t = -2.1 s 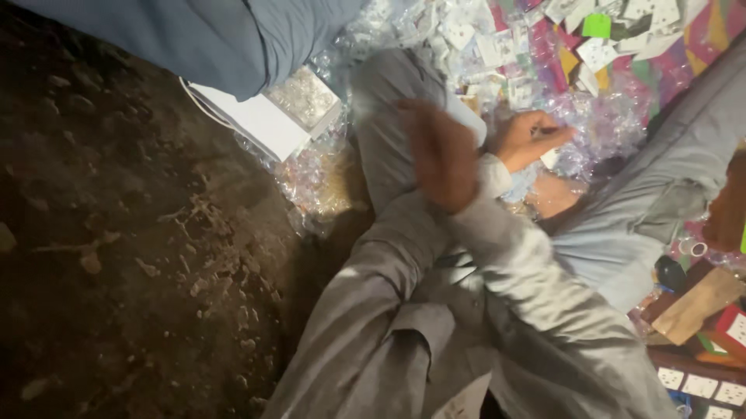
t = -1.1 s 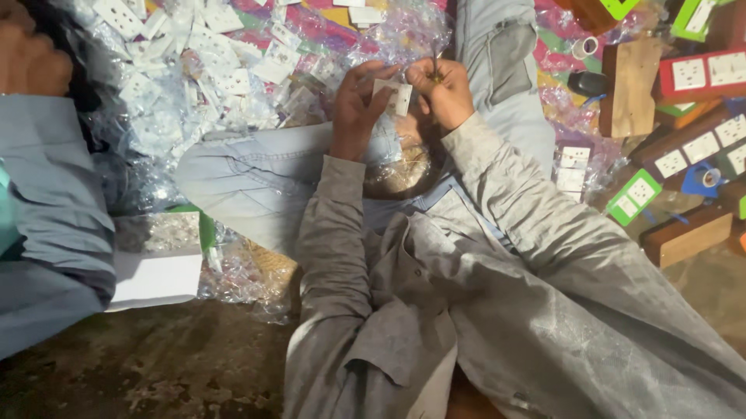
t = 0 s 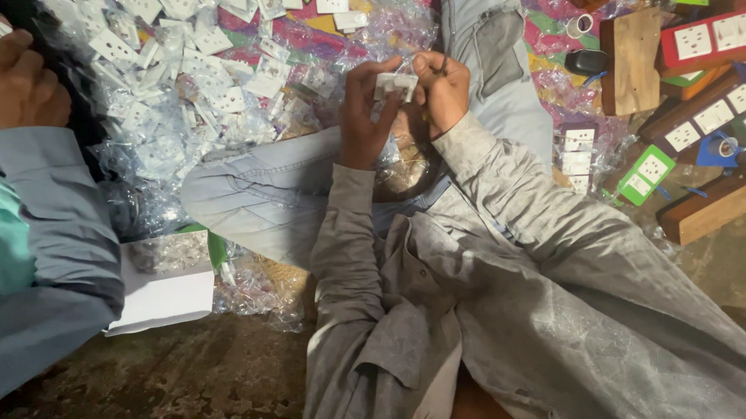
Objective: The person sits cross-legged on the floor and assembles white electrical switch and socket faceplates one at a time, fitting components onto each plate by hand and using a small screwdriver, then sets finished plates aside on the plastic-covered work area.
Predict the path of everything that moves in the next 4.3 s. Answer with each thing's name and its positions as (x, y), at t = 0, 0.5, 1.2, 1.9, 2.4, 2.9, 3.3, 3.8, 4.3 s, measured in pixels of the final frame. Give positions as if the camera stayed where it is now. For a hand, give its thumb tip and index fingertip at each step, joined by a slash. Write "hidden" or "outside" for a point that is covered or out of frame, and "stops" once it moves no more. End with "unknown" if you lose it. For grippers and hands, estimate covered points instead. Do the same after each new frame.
white socket plate: (395, 87) (364, 98) (351, 99) (345, 90) (372, 93) hidden hidden hidden hidden
white socket plate: (350, 20) (350, 20) (350, 20) (350, 20) (350, 20) (350, 20) (350, 20) (343, 24) (351, 83)
small yellow-handled screwdriver: (441, 70) (403, 77) (437, 51) (411, 73) (396, 86) outside (368, 33) hidden hidden
left hand: (396, 94)/(380, 67) (380, 102)/(340, 71) (345, 93)/(336, 84) (356, 94)/(335, 77) (389, 102)/(343, 69) (308, 96)/(300, 93) (303, 96)/(303, 95) (311, 90)/(313, 95) (330, 84)/(340, 81)
right hand: (416, 60)/(411, 61) (386, 88)/(378, 76) (418, 43)/(429, 43) (386, 68)/(388, 49) (377, 94)/(386, 93) outside (350, 40)/(349, 29) (340, 41)/(352, 10) (364, 97)/(354, 77)

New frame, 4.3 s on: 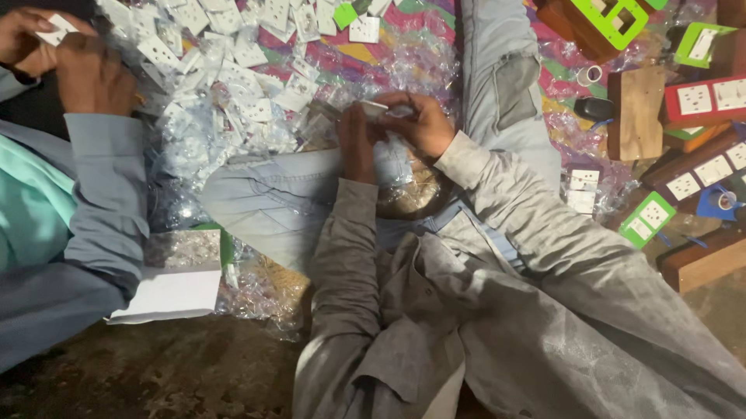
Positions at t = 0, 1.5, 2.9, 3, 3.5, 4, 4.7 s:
white socket plate: (373, 107) (377, 136) (363, 128) (375, 128) (379, 142) (388, 153) (368, 127)
small yellow-handled screwdriver: hidden (399, 141) (408, 115) (406, 115) (443, 99) (480, 83) hidden
left hand: (353, 105)/(362, 104) (362, 117)/(364, 112) (374, 118)/(360, 117) (365, 114)/(359, 112) (371, 113)/(378, 116) (364, 126)/(400, 119) (350, 113)/(365, 104)
right hand: (384, 121)/(377, 102) (386, 140)/(396, 138) (392, 132)/(391, 127) (390, 132)/(391, 126) (397, 120)/(397, 120) (454, 67)/(457, 77) (379, 144)/(381, 128)

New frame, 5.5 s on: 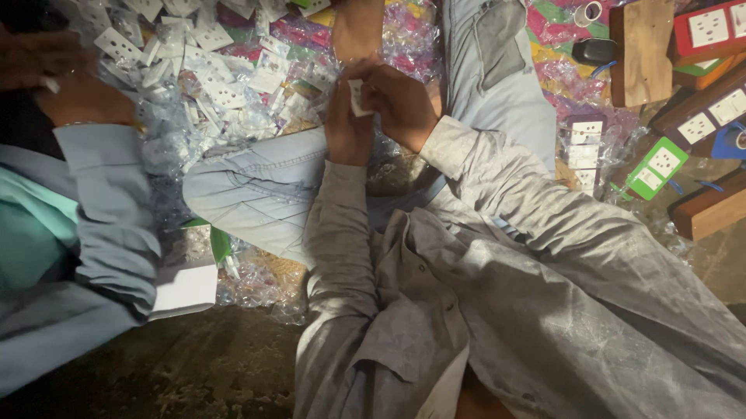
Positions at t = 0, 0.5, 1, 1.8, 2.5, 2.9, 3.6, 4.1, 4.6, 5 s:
white socket plate: (359, 98) (382, 101) (370, 99) (305, 122) (311, 116) (312, 116) (337, 87) outside hidden hidden
small yellow-handled screwdriver: hidden (414, 50) (426, 58) (441, 44) (456, 29) hidden hidden (346, 54) hidden hidden
left hand: (350, 86)/(360, 66) (374, 96)/(370, 68) (353, 85)/(366, 76) (284, 109)/(302, 95) (286, 110)/(308, 80) (288, 108)/(311, 76) (335, 80)/(342, 70) (290, 99)/(291, 84) (283, 99)/(293, 87) (292, 99)/(302, 89)
right hand: (376, 99)/(370, 93) (396, 54)/(404, 56) (401, 50)/(405, 57) (422, 53)/(427, 38) (445, 17)/(442, 15) (451, 17)/(452, 4) (379, 98)/(370, 66) (323, 4)/(314, 11) (298, 16)/outside outside

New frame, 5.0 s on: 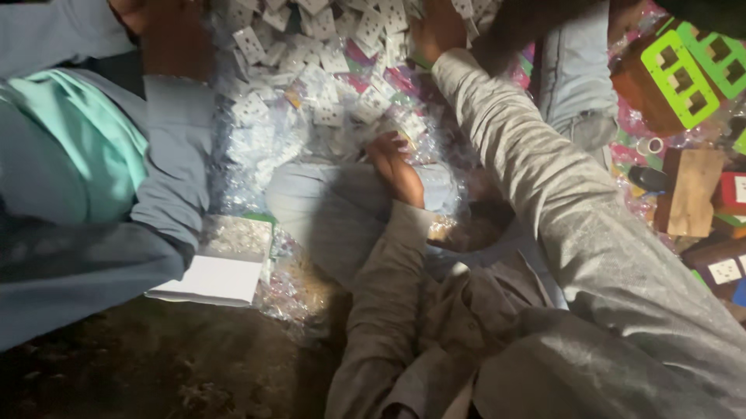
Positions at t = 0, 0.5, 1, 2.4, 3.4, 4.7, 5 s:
white socket plate: hidden hidden (419, 146) (429, 164) (441, 185) (454, 165) (447, 165)
small yellow-handled screwdriver: hidden hidden (486, 187) (469, 175) hidden hidden hidden
left hand: (382, 138)/(392, 132) (398, 131)/(400, 120) (404, 130)/(420, 134) (423, 134)/(428, 140) (446, 168)/(455, 179) (431, 143)/(444, 160) (449, 143)/(460, 162)
right hand: (406, 14)/outside (423, 143)/(423, 131) (474, 183)/(470, 156) (462, 177)/(474, 173) (478, 196)/(489, 194) (477, 169)/(484, 165) (473, 179)/(468, 164)

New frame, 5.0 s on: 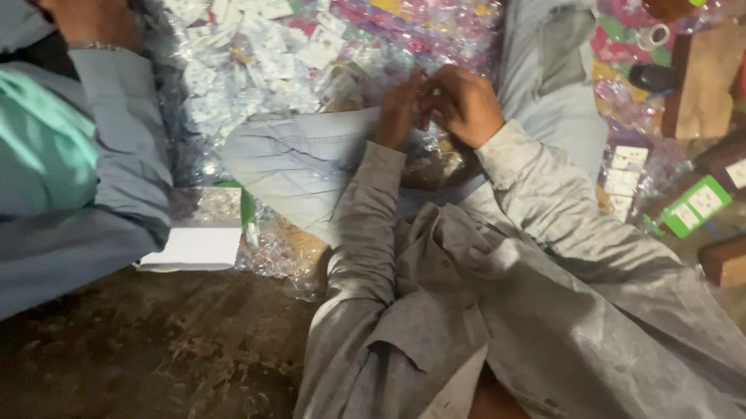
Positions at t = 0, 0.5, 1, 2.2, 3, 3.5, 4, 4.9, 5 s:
white socket plate: (412, 95) (401, 97) (390, 99) (366, 103) (419, 71) (430, 85) (426, 72) (414, 92) (417, 88)
small yellow-handled screwdriver: hidden hidden (419, 102) hidden hidden (455, 86) (466, 71) (464, 75) (460, 70)
left hand: (414, 70)/(431, 90) (403, 63)/(421, 76) (386, 78)/(387, 77) (331, 81)/(365, 79) (371, 44)/(418, 44) (393, 43)/(436, 61) (401, 43)/(420, 55) (386, 61)/(411, 73) (382, 62)/(412, 70)
right hand: (436, 105)/(427, 89) (438, 107)/(426, 99) (405, 125)/(408, 121) (439, 98)/(444, 84) (259, 166)/(264, 158) (435, 99)/(416, 72) (436, 79)/(450, 64) (439, 66)/(440, 71) (431, 74)/(439, 76)

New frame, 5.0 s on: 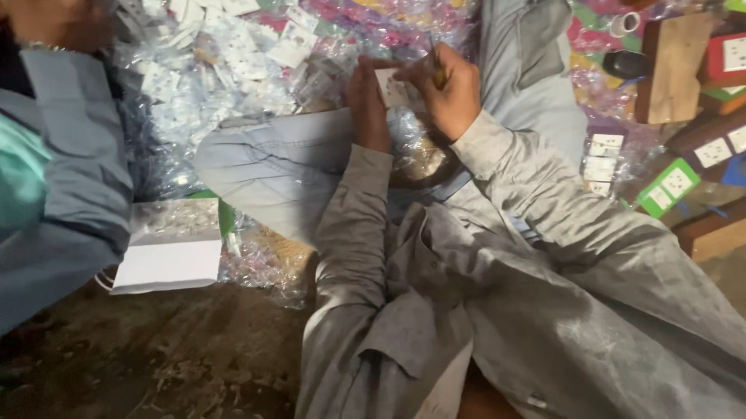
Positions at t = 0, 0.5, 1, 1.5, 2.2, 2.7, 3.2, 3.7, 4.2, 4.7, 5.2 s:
white socket plate: (394, 87) (404, 100) (402, 113) (370, 94) (374, 92) (390, 78) (392, 64) (380, 55) (429, 4) hidden hidden
small yellow-handled screwdriver: (437, 68) (490, 40) (570, 12) (487, 30) hidden hidden hidden hidden hidden outside hidden
clear plastic wrapper: (399, 87) (459, 42) (522, 1) hidden hidden hidden hidden hidden hidden hidden hidden
left hand: (356, 61)/(387, 67) (385, 62)/(411, 76) (384, 73)/(420, 81) (339, 64)/(369, 72) (343, 62)/(370, 71) (360, 50)/(372, 42) (364, 34)/(396, 44) (362, 25)/(387, 14) (352, 37)/(380, 26) (356, 50)/(384, 52) (359, 33)/(382, 44)
right hand: (407, 72)/(416, 75) (464, 23)/(471, 27) outside/(555, 4) (458, 36)/(465, 14) (449, 36)/(448, 30) (449, 13)/(458, 1) (259, 198)/(244, 190) (372, 57)/(364, 40) outside outside outside

